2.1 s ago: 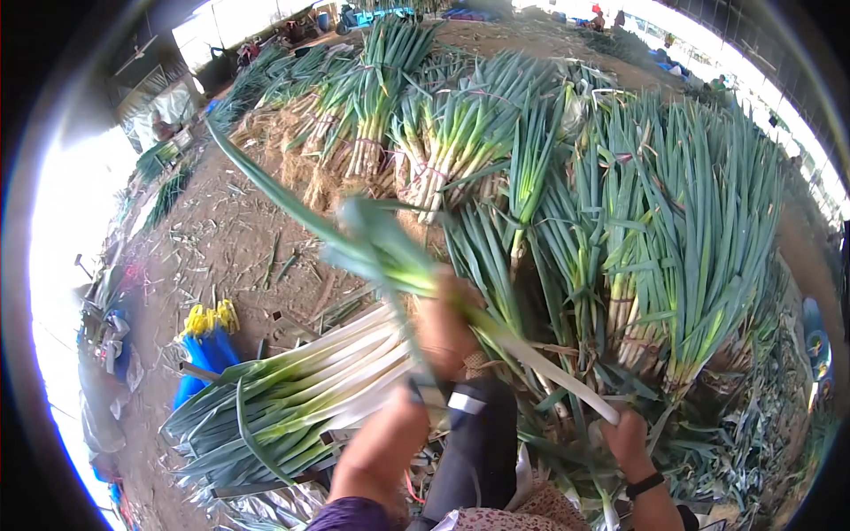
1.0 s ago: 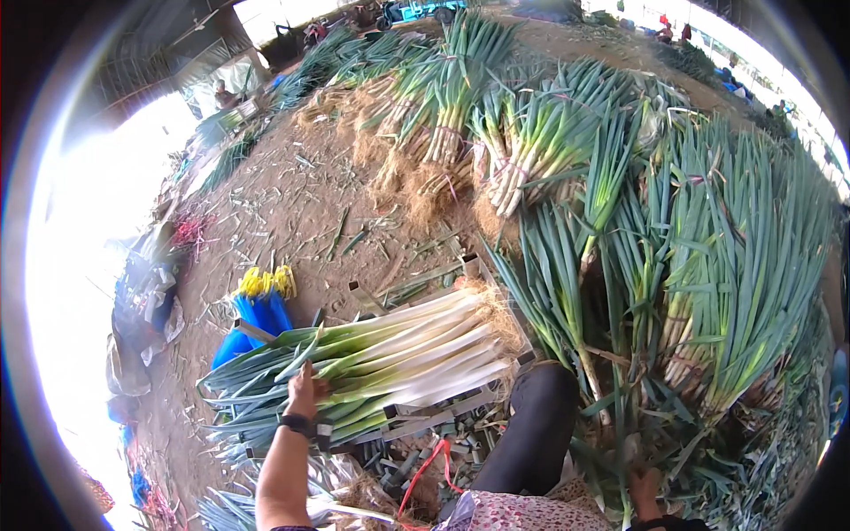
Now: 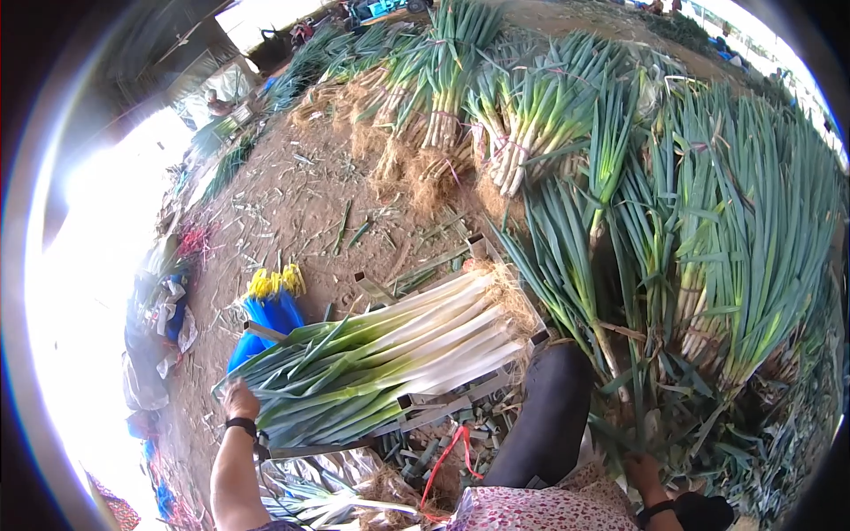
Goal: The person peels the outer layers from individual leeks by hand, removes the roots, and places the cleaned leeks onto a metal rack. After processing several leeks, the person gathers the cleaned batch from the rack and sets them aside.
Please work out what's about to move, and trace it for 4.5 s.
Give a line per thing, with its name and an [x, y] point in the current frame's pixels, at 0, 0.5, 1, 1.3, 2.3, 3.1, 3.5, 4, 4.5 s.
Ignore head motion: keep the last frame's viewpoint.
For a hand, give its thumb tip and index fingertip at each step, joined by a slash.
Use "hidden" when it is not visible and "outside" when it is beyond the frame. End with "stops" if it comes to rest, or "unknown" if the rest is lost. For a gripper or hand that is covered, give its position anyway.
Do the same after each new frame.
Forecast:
left hand: [251, 393]/[248, 384] [360, 362]/[357, 347] [366, 409]/[367, 405] [389, 412]/[383, 398] [408, 413]/[402, 400] [314, 426]/[292, 417] [308, 414]/[288, 405] [306, 406]/[299, 403] [235, 419]/[234, 408]
right hand: [627, 460]/[626, 457] [632, 459]/[629, 460] [618, 466]/[617, 465] [618, 468]/[618, 468] [501, 364]/[498, 346] [519, 358]/[514, 348] [507, 340]/[509, 339] [522, 339]/[527, 341] [506, 343]/[508, 345]

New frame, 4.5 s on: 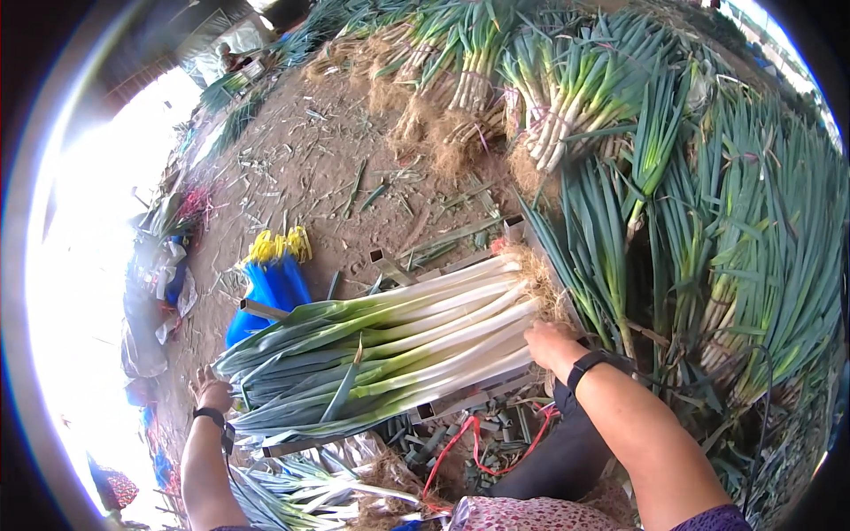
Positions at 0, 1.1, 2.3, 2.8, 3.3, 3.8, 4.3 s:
thick leek with fanned green leaves: [618, 303] [632, 315] [681, 333] [729, 278] [706, 275] [717, 288] [726, 310]
left hand: [230, 403]/[229, 390] [595, 245]/[599, 220] [700, 330]/[698, 317] [756, 361]/[758, 351] [740, 319]/[736, 308] [755, 303]/[763, 316] [746, 344]/[741, 350]
right hand: [533, 337]/[534, 338] [675, 391]/[674, 384] [676, 450]/[672, 442] [674, 467]/[682, 451] [724, 387]/[729, 383] [689, 446]/[702, 431] [708, 393]/[717, 387]

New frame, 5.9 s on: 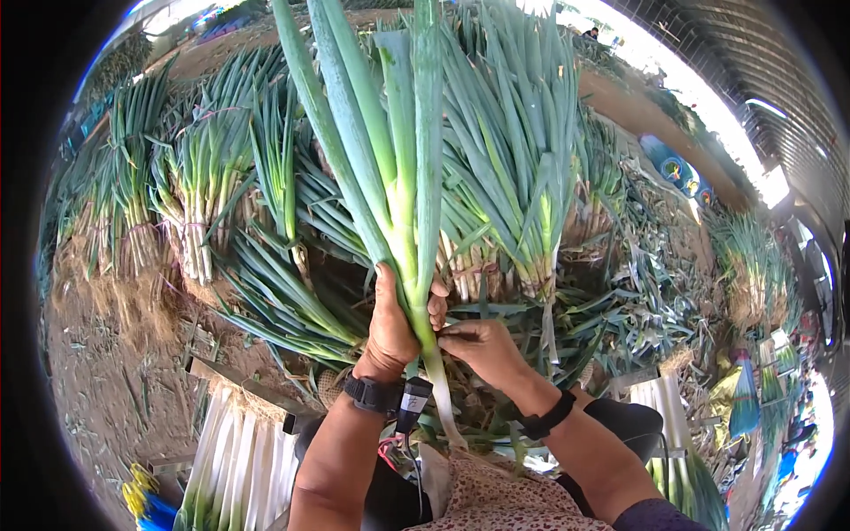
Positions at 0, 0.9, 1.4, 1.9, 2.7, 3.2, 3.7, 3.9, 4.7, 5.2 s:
thick leek with fanned green leaves: [408, 265] [408, 286] [356, 267] [378, 278] [374, 275] [320, 257] [321, 247] [326, 255] [318, 244] [319, 247]
left hand: [368, 264]/[437, 290] [360, 264]/[423, 296] [320, 247]/[377, 276] [336, 246]/[391, 272] [379, 249]/[384, 251] [332, 236]/[332, 235] [337, 250]/[338, 246] [353, 255]/[346, 251] [338, 241]/[330, 237] [340, 241]/[331, 230]
right hand: [443, 339]/[442, 333] [445, 355]/[447, 353] [482, 378]/[485, 370] [429, 374]/[434, 366] [455, 342]/[451, 340] [523, 421]/[525, 414] [457, 386]/[449, 362] [458, 385]/[453, 367] [458, 394]/[455, 380] [446, 389]/[448, 383]

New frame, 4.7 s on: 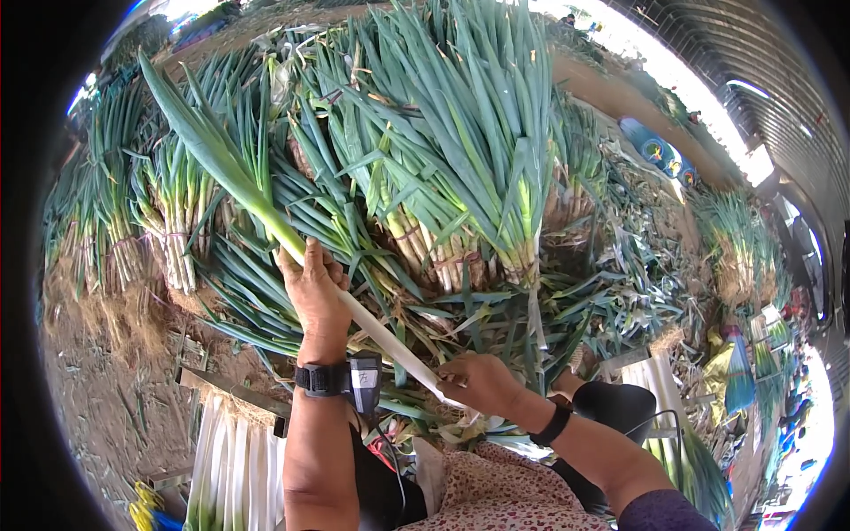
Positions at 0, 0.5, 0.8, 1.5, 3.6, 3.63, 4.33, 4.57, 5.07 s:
thick leek with fanned green leaves: [292, 244] [295, 247] [290, 240] [295, 240] [726, 396] [734, 407] [673, 442] [663, 426] [674, 427]
left hand: [312, 240]/[304, 237] [313, 239]/[305, 229] [296, 235]/[298, 210] [290, 229]/[298, 206] [482, 349]/[493, 334] [473, 351]/[482, 338] [407, 328]/[409, 317] [388, 324]/[389, 310] [390, 370]/[379, 367]
right hand: [444, 387]/[440, 373] [432, 382]/[433, 376] [437, 368]/[429, 367] [489, 424]/[476, 407] [737, 421]/[739, 401] [745, 435]/[749, 416] [681, 461]/[687, 448] [666, 454]/[673, 444] [697, 416]/[703, 409]

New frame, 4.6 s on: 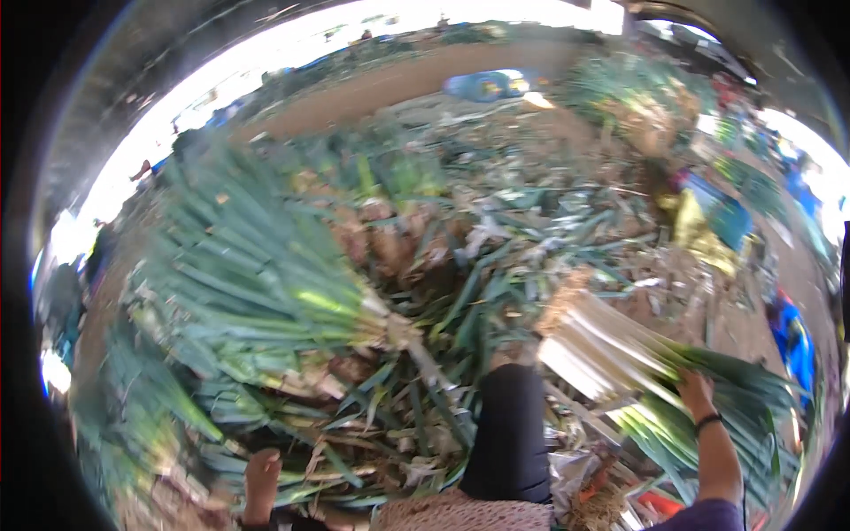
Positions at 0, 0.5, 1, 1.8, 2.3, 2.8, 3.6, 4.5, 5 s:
long leek with green leaves: hidden [301, 460] [325, 471] [254, 421] [272, 386] [259, 416] [248, 398] [197, 405] [226, 399]
left hand: [276, 465]/[273, 455] [362, 467]/[354, 469] [380, 476]/[366, 465] [248, 433]/[263, 420] [282, 415]/[302, 405] [297, 422]/[296, 407] [249, 417]/[257, 401] [177, 413]/[179, 402] [226, 411]/[230, 395]
right hand: [678, 389]/[681, 372] [681, 339]/[687, 321] [512, 381]/[518, 353] [390, 468]/[391, 447] [325, 449]/[319, 417] [348, 450]/[344, 431] [299, 442]/[295, 424] [376, 458]/[368, 427] [294, 460]/[297, 445]

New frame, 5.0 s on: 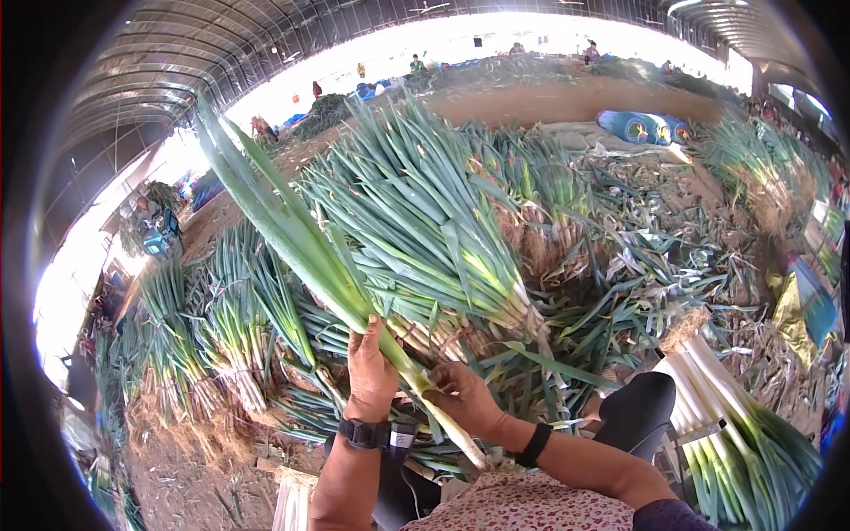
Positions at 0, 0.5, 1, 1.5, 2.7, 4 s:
long leek with green leaves: [364, 324] [390, 336] [318, 368] [261, 372] [316, 343] [348, 359]
left hand: [379, 328]/[384, 317] [416, 347]/[416, 342] [316, 347]/[317, 358] [244, 364]/[261, 364] [328, 345]/[327, 344] [350, 349]/[351, 351]
right hand: [425, 396]/[434, 382] [440, 413]/[442, 408] [522, 476]/[528, 467] [512, 443]/[506, 412] [489, 377]/[492, 342] [486, 438]/[480, 431]

